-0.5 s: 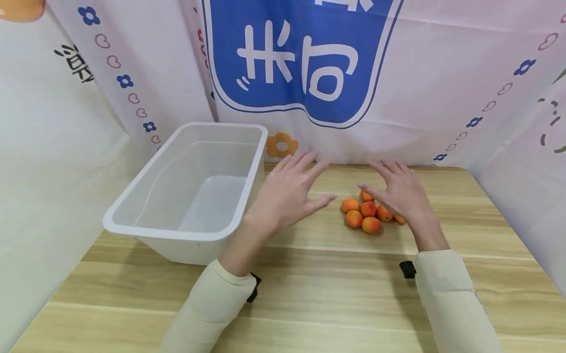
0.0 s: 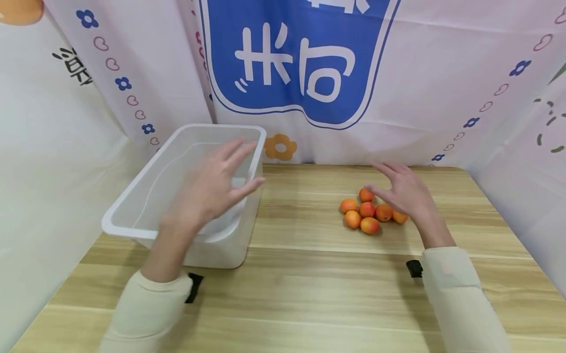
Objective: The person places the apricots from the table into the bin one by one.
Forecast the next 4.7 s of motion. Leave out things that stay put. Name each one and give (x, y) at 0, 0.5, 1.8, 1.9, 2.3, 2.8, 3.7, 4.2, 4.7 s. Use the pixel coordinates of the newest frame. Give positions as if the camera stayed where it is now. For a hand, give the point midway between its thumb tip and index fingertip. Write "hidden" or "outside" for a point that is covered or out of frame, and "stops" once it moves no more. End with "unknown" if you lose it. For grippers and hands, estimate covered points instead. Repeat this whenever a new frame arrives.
orange-red apricot: hidden (400, 187) (402, 189) (402, 187) (395, 179) (386, 174) (358, 166) (323, 162) (282, 158)
left hand: (253, 161) (164, 161) (145, 163) (144, 163) (143, 164) stops
right hand: (361, 174) (373, 182) (392, 187) (391, 186) (383, 179) (374, 174) (349, 167) (314, 163) (275, 160)

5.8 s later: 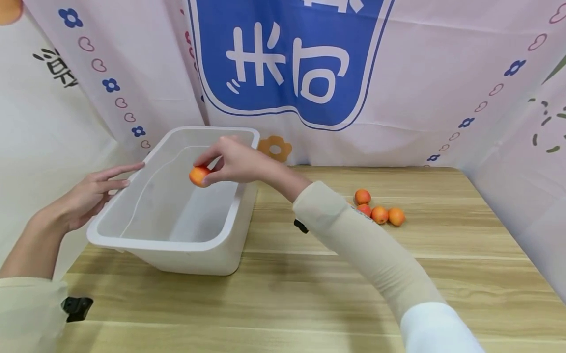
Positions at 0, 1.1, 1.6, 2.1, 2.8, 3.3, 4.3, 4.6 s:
orange-red apricot: (201, 176) (186, 194) (187, 205) (202, 229) stops
right hand: (190, 176) (178, 198) (182, 205) (181, 202) (200, 181) (261, 173) (348, 186) (351, 191)

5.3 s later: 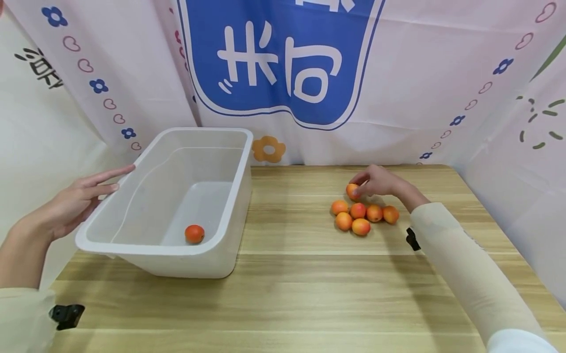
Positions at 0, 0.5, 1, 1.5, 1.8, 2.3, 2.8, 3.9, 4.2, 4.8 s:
orange-red apricot: (354, 191) (341, 182) (320, 176) (295, 167) (276, 163) (240, 162) (214, 172) (196, 184) (189, 188) (191, 196)
right hand: (343, 190) (330, 181) (308, 176) (286, 167) (269, 163) (231, 163) (201, 173) (183, 186) (177, 190) (179, 198)

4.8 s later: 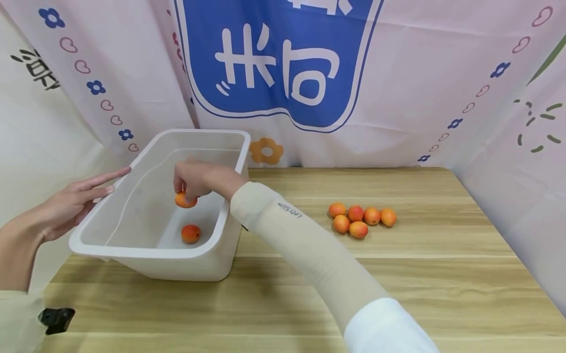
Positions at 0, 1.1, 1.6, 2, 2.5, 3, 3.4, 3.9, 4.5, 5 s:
orange-red apricot: (186, 199) (221, 188) stops
right hand: (175, 200) (183, 197) (183, 188) (205, 177) (255, 169) (304, 179) (327, 194) (334, 203) (330, 206) (329, 207)

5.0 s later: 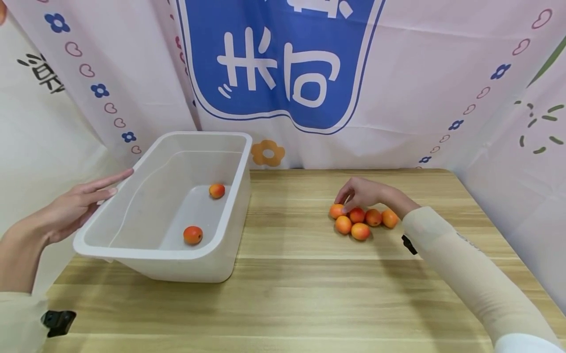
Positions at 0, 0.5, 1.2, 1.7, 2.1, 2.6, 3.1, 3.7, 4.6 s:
orange apricot: (338, 211) (339, 207) (340, 198) (337, 195) (331, 182) (318, 172) (306, 163) (294, 151) (256, 147)
right hand: (330, 209) (330, 204) (330, 199) (327, 194) (320, 183) (308, 173) (294, 164) (281, 150) (245, 145)

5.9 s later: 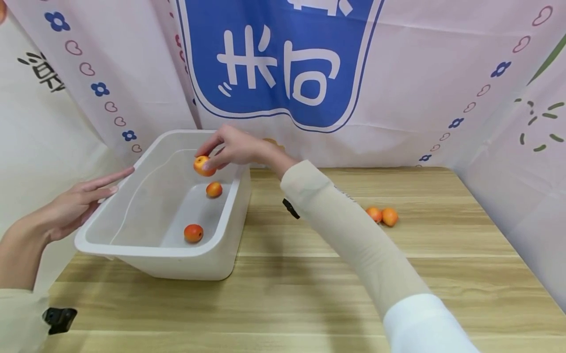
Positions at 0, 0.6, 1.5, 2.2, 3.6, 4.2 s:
orange apricot: (204, 166) (196, 180) (186, 196) (194, 200) hidden hidden
right hand: (192, 163) (185, 179) (173, 194) (179, 199) (191, 197) (212, 194)

